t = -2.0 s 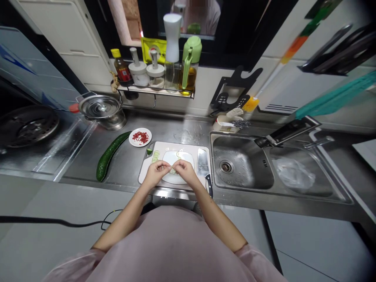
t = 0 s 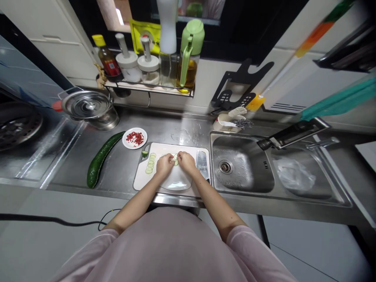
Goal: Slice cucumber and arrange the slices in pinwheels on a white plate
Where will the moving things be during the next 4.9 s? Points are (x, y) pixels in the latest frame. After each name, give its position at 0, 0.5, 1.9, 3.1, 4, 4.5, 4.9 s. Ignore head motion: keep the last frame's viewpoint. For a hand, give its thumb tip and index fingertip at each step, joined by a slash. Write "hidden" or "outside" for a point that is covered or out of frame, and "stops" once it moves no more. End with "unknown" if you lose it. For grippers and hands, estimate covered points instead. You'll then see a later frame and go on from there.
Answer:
thin cucumber slice: (149, 171) (149, 171) (149, 171) (149, 171) (149, 171) (148, 170) (157, 169)
left hand: (173, 161)/(174, 158) (173, 160)/(173, 157) (175, 158)/(173, 160) (149, 169)/(149, 167) (149, 172)/(145, 169) (148, 173)/(146, 170) (155, 168)/(155, 166)
right hand: (179, 157)/(177, 157) (179, 157)/(179, 156) (180, 157)/(181, 156) (197, 168)/(195, 169) (198, 174)/(196, 175) (196, 175)/(195, 176) (185, 173)/(184, 170)

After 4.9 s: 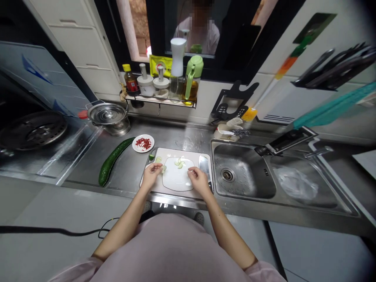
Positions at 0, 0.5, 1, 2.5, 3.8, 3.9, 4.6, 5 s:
thin cucumber slice: (163, 168) (176, 170) (179, 172) (189, 172) stops
left hand: (162, 167)/(161, 165) (176, 171)/(174, 167) (178, 173)/(177, 172) (186, 173)/(188, 169) stops
right hand: (189, 172)/(188, 171) (177, 169)/(177, 171) (180, 171)/(179, 173) (192, 174)/(192, 173) (192, 177)/(190, 175) stops

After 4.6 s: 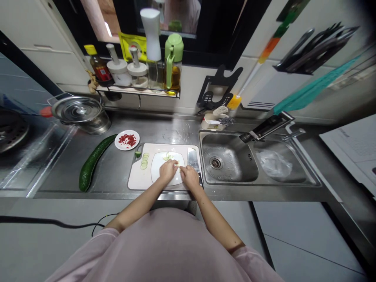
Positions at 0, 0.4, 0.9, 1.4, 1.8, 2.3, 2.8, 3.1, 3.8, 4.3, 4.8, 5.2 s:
thin cucumber slice: (144, 166) (144, 166) (144, 166) (142, 167) (143, 165) (165, 163) (166, 163) (167, 163) (168, 162) (168, 162) (171, 162) (174, 165)
left hand: (177, 166)/(177, 164) (177, 166)/(178, 163) (163, 165)/(164, 163) (144, 167)/(141, 165) (144, 164)/(143, 163) (164, 162)/(163, 160) (164, 155)/(166, 160) (166, 158)/(166, 157) (169, 162)/(165, 155) (168, 161)/(165, 152) (169, 162)/(167, 153) (172, 166)/(170, 163)
right hand: (181, 171)/(180, 168) (181, 170)/(180, 166) (180, 168)/(179, 163) (178, 167)/(177, 164) (177, 166)/(176, 163) (169, 163)/(168, 161) (171, 161)/(169, 162) (170, 162)/(168, 163) (170, 163)/(170, 165) (171, 163)/(170, 165) (172, 163)/(173, 165) (177, 163)/(179, 164)

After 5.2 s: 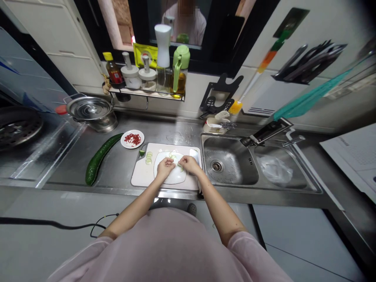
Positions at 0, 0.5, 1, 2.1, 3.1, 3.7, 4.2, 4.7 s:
left hand: (175, 164)/(173, 162) (176, 167)/(177, 166) (176, 166)/(178, 166) (176, 168)/(180, 167) (160, 163)/(161, 159) (140, 164)/(139, 160) (147, 162)/(145, 161) (149, 162)/(147, 161)
right hand: (179, 162)/(181, 164) (183, 163)/(181, 164) (183, 163)/(182, 164) (186, 164)/(187, 165) (197, 164)/(196, 163) (194, 166)/(194, 166) (196, 168)/(195, 169) (193, 169)/(192, 170)

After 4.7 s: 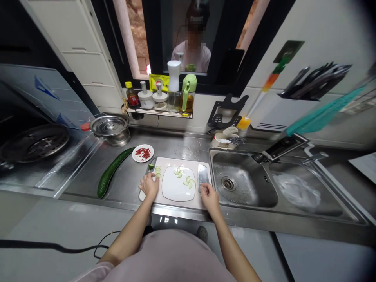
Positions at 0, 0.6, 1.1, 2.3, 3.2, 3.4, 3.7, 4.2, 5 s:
thin cucumber slice: (156, 174) (164, 175) (176, 175) (178, 173) (179, 173) (179, 173) (180, 175) (178, 185) (177, 189)
left hand: (157, 177)/(155, 176) (164, 172)/(161, 172) (174, 173)/(172, 171) (178, 173)/(174, 167) (178, 173)/(175, 166) (179, 173)/(176, 166) (179, 174)/(176, 168) (178, 183)/(176, 176) (174, 189)/(177, 184)
right hand: (202, 186)/(201, 187) (199, 182)/(198, 181) (184, 173)/(183, 171) (180, 178)/(178, 176) (181, 176)/(180, 179) (181, 176)/(181, 179) (182, 178)/(181, 180) (181, 186)/(180, 189) (179, 191)/(179, 191)

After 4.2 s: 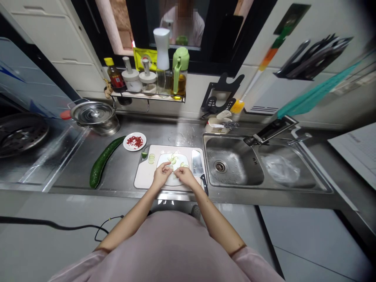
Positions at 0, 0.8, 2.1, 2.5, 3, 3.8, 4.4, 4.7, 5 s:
thin cucumber slice: (173, 171) (172, 175) stops
thin cucumber slice: (151, 160) (151, 160) (151, 160) (151, 160) (151, 160) (151, 160) (151, 159) (157, 159) (165, 160)
left hand: (172, 169)/(171, 162) (169, 174)/(172, 170) (170, 176)/(171, 174) (170, 176)/(171, 174) (170, 176)/(171, 174) (150, 165)/(148, 163) (152, 161)/(150, 161) unknown
right hand: (175, 172)/(175, 174) (174, 176)/(174, 177) (173, 181)/(173, 181) (173, 180)/(173, 181) (173, 180)/(173, 180) (201, 168)/(200, 165) (196, 168)/(194, 167) (193, 165)/(191, 163) (178, 160)/(176, 158)

